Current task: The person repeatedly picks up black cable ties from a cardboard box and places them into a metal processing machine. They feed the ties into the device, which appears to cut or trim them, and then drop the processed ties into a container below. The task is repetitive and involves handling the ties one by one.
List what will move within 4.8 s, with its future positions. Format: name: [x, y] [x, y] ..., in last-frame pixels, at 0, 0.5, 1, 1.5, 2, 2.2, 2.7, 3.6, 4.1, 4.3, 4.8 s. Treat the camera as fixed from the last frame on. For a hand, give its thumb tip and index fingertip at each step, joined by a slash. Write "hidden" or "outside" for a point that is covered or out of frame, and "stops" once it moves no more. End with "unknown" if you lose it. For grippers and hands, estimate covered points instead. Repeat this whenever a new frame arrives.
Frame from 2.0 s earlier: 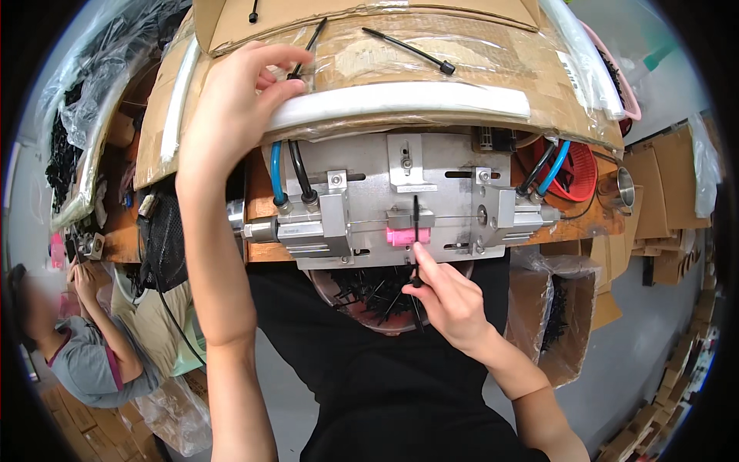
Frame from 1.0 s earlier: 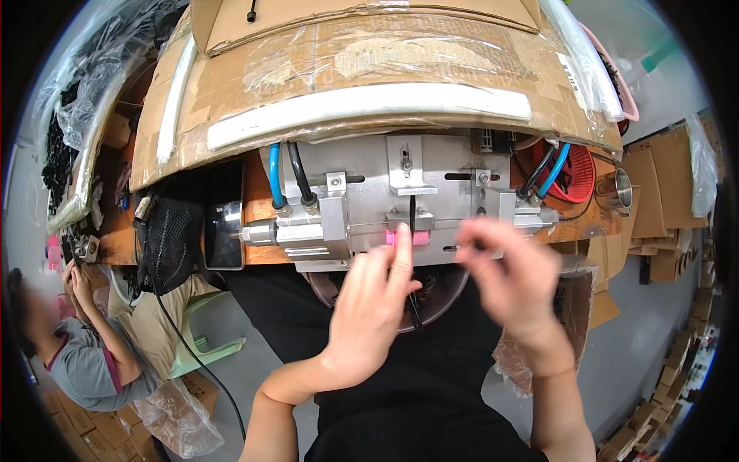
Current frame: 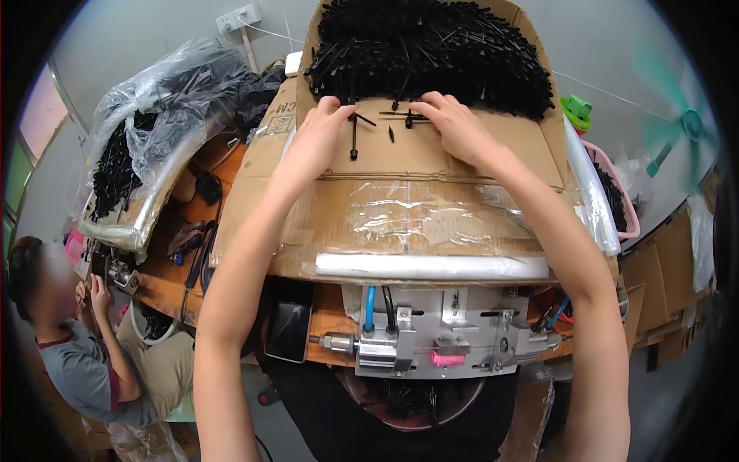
black cable tie: hidden [391, 214] [378, 246] [371, 244] [345, 240] [345, 240] [321, 251] [388, 208] stops
black cable tie: [353, 136] [419, 221] [421, 231] stops
black cable tie: [364, 119] [416, 171] [385, 212] stops
black cable tie: [398, 113] [426, 207] [440, 222] [440, 222] [440, 222] [440, 222] [440, 222] hidden hidden hidden hidden
black cable tie: [409, 119] [446, 199] [464, 211] stops
short black tie fragment: [391, 134] [391, 134] [346, 153] [313, 169] [289, 237] [284, 230] hidden hidden hidden hidden hidden
broken black cable tie: hidden [351, 124] [332, 140] [319, 148] [306, 156] [281, 209] [464, 193] hidden hidden hidden hidden
bunch of black cable ties: hidden hidden hidden hidden hidden hidden hidden hidden [449, 66] [447, 65] [448, 86]
left hand: [337, 130]/[350, 110] [373, 201]/[389, 192] [364, 240]/[385, 225] [351, 248]/[381, 236] [258, 226]/[267, 208] [246, 230]/[252, 214] [310, 234]/[324, 221] [352, 224]/[355, 211] [360, 227]/[362, 218] stops
right hand: [435, 123]/[414, 106] [455, 209]/[442, 195] [354, 183]/[359, 173] [316, 152]/[323, 142] [325, 167]/[305, 153] [292, 225]/[287, 214] [467, 198]/[456, 186] [608, 161]/[608, 141] [448, 68]/[419, 47] [447, 65]/[422, 47] [444, 106]/[432, 94]

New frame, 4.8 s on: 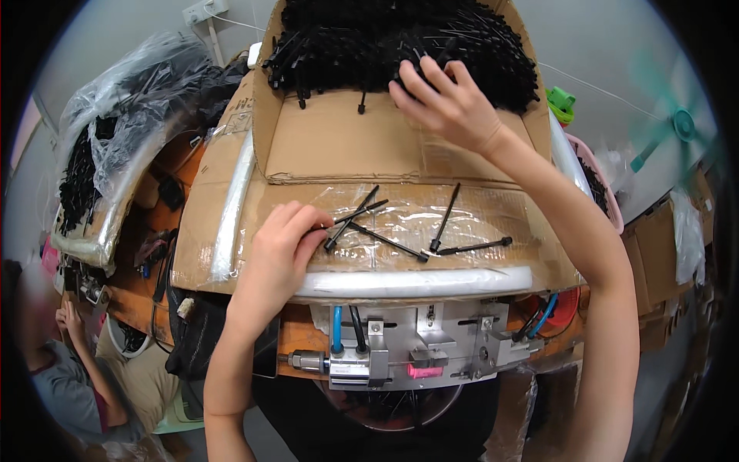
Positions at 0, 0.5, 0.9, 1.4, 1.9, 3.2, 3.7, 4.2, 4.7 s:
black cable tie: [356, 214] [360, 219] [330, 202] [415, 344] [429, 349] hidden hidden hidden hidden
black cable tie: [389, 243] [389, 243] [389, 243] [389, 243] [389, 243] [427, 352] [429, 368] hidden hidden
black cable tie: [476, 246] [476, 246] [476, 246] [476, 246] [476, 246] [480, 229] [503, 352] [426, 358] hidden
bunch of black cable ties: [421, 75] [428, 173] [437, 209] stops
black cable tie: hidden hidden hidden [546, 191] [587, 265] hidden hidden hidden hidden
black cable tie: hidden hidden [383, 195] [383, 195] [383, 195] [383, 195] [383, 195] [382, 231] [427, 354]
left hand: [318, 232]/[322, 224] [320, 239]/[320, 231] [282, 243]/[302, 219] [406, 406]/[419, 366] [420, 393]/[432, 361] [409, 403]/[430, 368] [394, 287]/[417, 253] [368, 265]/[368, 250] [414, 402]/[428, 368]
right hand: [415, 97]/[402, 83] [432, 233]/[425, 197] [477, 210]/[477, 205] [553, 173]/[546, 151] [595, 320]/[593, 290] [513, 240]/[507, 224] [471, 394]/[486, 380] [416, 395]/[425, 370] [453, 398]/[476, 365]

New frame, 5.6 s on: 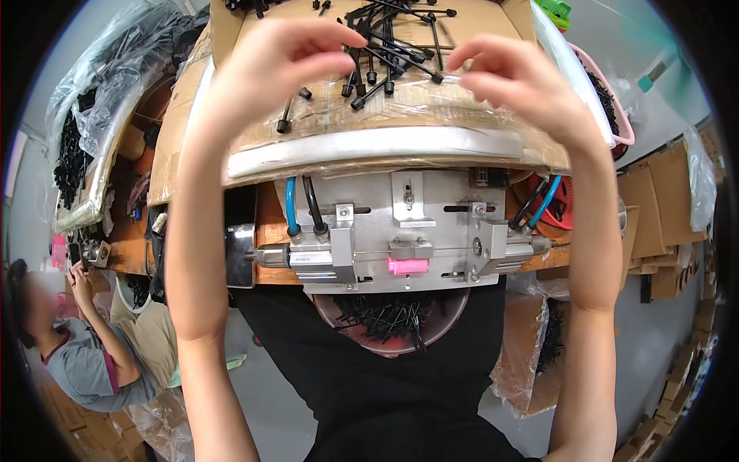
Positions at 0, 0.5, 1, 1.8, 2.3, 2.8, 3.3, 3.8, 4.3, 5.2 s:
black cable tie: [413, 64] [566, 84] [579, 151] [412, 268] hidden hidden hidden hidden hidden hidden
black cable tie: hidden [405, 106] [405, 106] [405, 106] [516, 87] [437, 268] [416, 250] hidden hidden hidden
black cable tie: hidden [276, 88] [276, 88] [317, 173] [414, 247] [413, 264] hidden hidden hidden hidden
black cable tie: hidden [302, 82] [302, 82] [302, 82] [302, 82] [317, 89] [350, 191] [415, 248] hidden hidden
left hand: [348, 60]/[358, 51] [390, 315]/[404, 267] [395, 310]/[413, 260] [340, 256]/[344, 238] [400, 309]/[415, 263] [324, 94]/[317, 77] [362, 276]/[368, 221] [402, 310]/[416, 262] [382, 77]/[371, 63] [365, 289]/[378, 238]
right hand: [466, 83]/[454, 74] [612, 114]/[581, 84] [537, 241]/[554, 208] [456, 184]/[453, 143] [544, 118]/[513, 90] [425, 313]/[433, 280] [410, 307]/[413, 266] [464, 296]/[481, 260] [412, 55]/[417, 48] [556, 77]/[534, 66]

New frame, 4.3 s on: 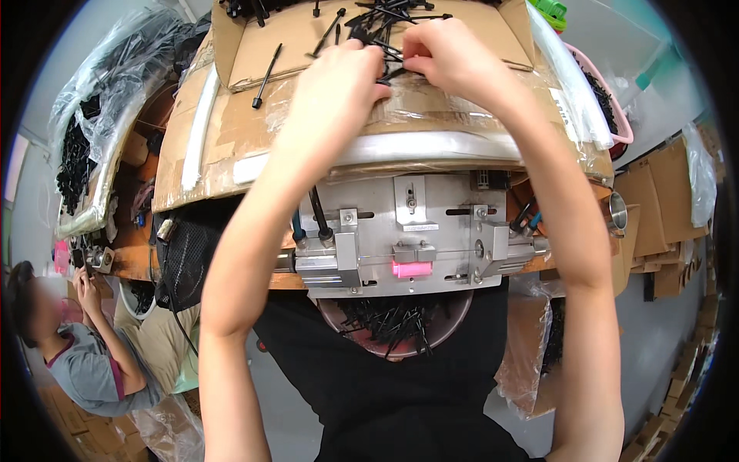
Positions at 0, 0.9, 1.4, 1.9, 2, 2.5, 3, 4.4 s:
black cable tie: hidden [375, 219] [418, 249] hidden hidden hidden hidden hidden
black cable tie: hidden [526, 55] [584, 151] [413, 263] [414, 260] [413, 266] [413, 266] hidden
black cable tie: hidden [403, 111] [403, 111] [403, 111] [403, 111] [394, 111] [444, 67] [435, 265]
black cable tie: hidden [366, 99] [366, 99] [358, 96] [324, 113] [325, 131] [356, 113] [418, 271]
left hand: [380, 86]/[369, 73] [368, 294]/[380, 243] [403, 311]/[419, 264] [299, 108]/[308, 94] [294, 112]/[304, 100] [303, 147]/[311, 132] [332, 97]/[339, 91] [365, 132]/[366, 105]
right hand: [408, 63]/[414, 56] [549, 81]/[527, 70] [578, 214]/[580, 190] [409, 309]/[412, 270] [408, 307]/[412, 267] [444, 104]/[441, 88] [488, 64]/[482, 47] [421, 316]/[431, 276]

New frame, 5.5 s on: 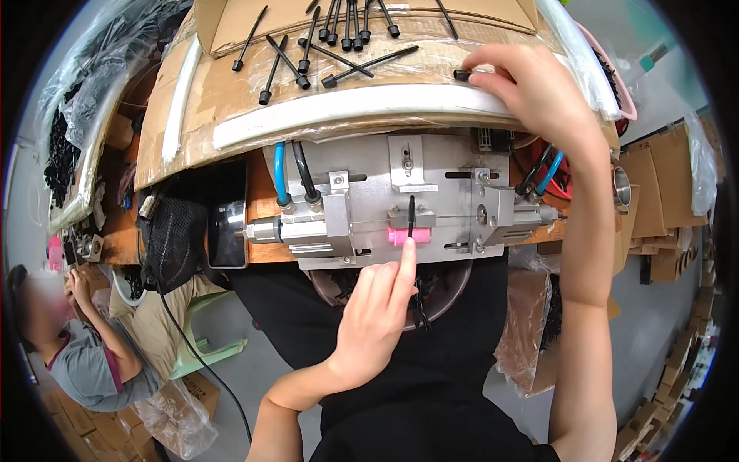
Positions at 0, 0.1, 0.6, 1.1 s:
black cable tie: [476, 76] [473, 71] [475, 238] [414, 219]
black cable tie: [309, 40] [309, 40] [309, 40] [291, 26]
left hand: [401, 289]/[412, 242] [397, 285]/[412, 237] [330, 141]/[348, 106] [291, 62]/[301, 8]
right hand: [478, 73]/[470, 56] [471, 65]/[462, 49] [452, 273]/[462, 244] [417, 276]/[413, 239]

